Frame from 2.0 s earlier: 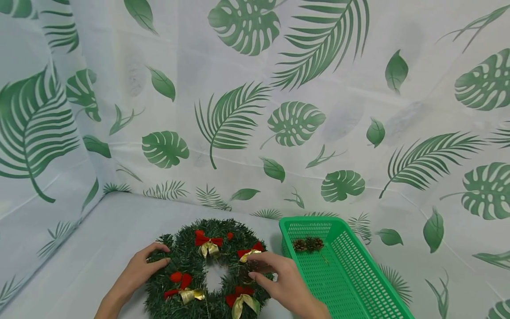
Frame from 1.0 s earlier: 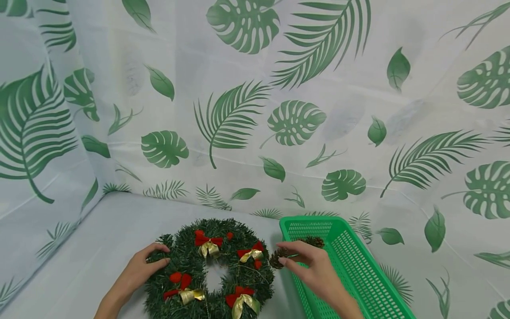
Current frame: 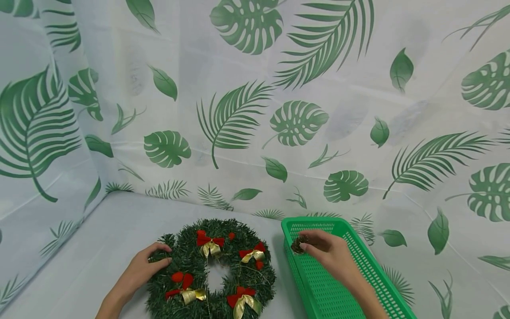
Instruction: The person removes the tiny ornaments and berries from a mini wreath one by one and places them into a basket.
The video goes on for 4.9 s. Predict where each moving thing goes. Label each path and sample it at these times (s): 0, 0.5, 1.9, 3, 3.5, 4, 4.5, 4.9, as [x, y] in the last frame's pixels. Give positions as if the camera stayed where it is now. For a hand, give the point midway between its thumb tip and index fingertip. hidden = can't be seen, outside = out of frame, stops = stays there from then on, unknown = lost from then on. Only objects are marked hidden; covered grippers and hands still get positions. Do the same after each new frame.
right hand: [308, 239] [313, 236] [312, 244] [311, 248] [307, 249] [304, 252] stops

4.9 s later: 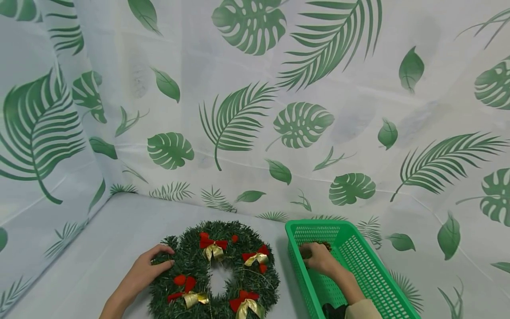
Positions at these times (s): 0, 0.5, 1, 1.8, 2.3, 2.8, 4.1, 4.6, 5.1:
right hand: [306, 258] [307, 258] [308, 257] [310, 247] [305, 240] [292, 243] [270, 268] stops

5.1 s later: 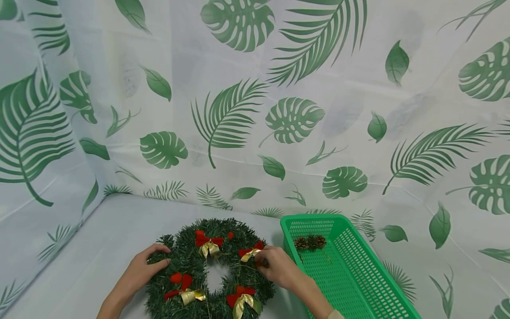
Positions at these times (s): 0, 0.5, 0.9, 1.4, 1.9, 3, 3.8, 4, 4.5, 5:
small red berry: [259, 263] [260, 263] [262, 262] [265, 261] [266, 258] [291, 244] [304, 248] [305, 252] [305, 258] [305, 258]
right hand: [264, 265] [266, 265] [268, 265] [270, 264] [271, 261] [298, 245] [312, 249] [313, 251] [313, 258] [311, 258]

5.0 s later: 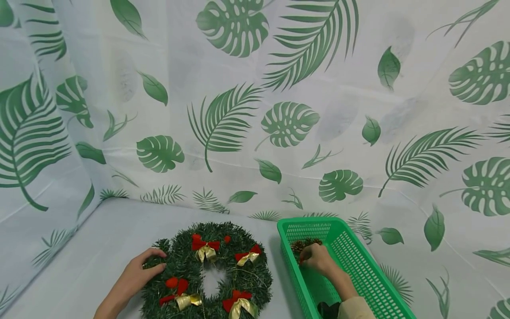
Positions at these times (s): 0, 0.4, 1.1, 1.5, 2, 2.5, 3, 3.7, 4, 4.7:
right hand: [308, 261] [307, 261] [308, 260] [310, 258] [312, 255] [310, 248] [306, 246] [297, 252] [290, 254] [268, 267]

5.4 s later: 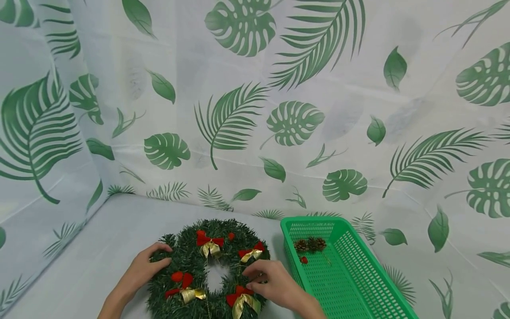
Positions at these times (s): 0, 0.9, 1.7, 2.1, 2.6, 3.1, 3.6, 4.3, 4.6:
small red berry: [239, 290] [239, 289] [239, 288] [240, 289] [241, 289] [250, 279] [258, 269] [277, 256] [286, 252]
right hand: [253, 280] [246, 288] [245, 288] [247, 288] [247, 290] [255, 280] [264, 270] [281, 257] [290, 252]

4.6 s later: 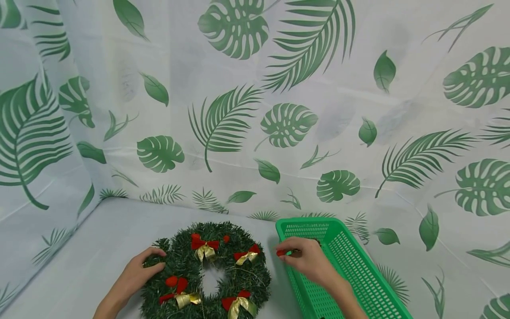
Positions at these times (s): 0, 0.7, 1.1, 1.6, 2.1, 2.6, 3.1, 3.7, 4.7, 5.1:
small red berry: [281, 253] [294, 247] [297, 247] [302, 250] [305, 252] [307, 258] stops
right hand: [285, 254] [299, 248] [305, 248] [309, 250] [311, 252] [312, 256] [312, 259] [312, 259] [311, 252] [308, 246]

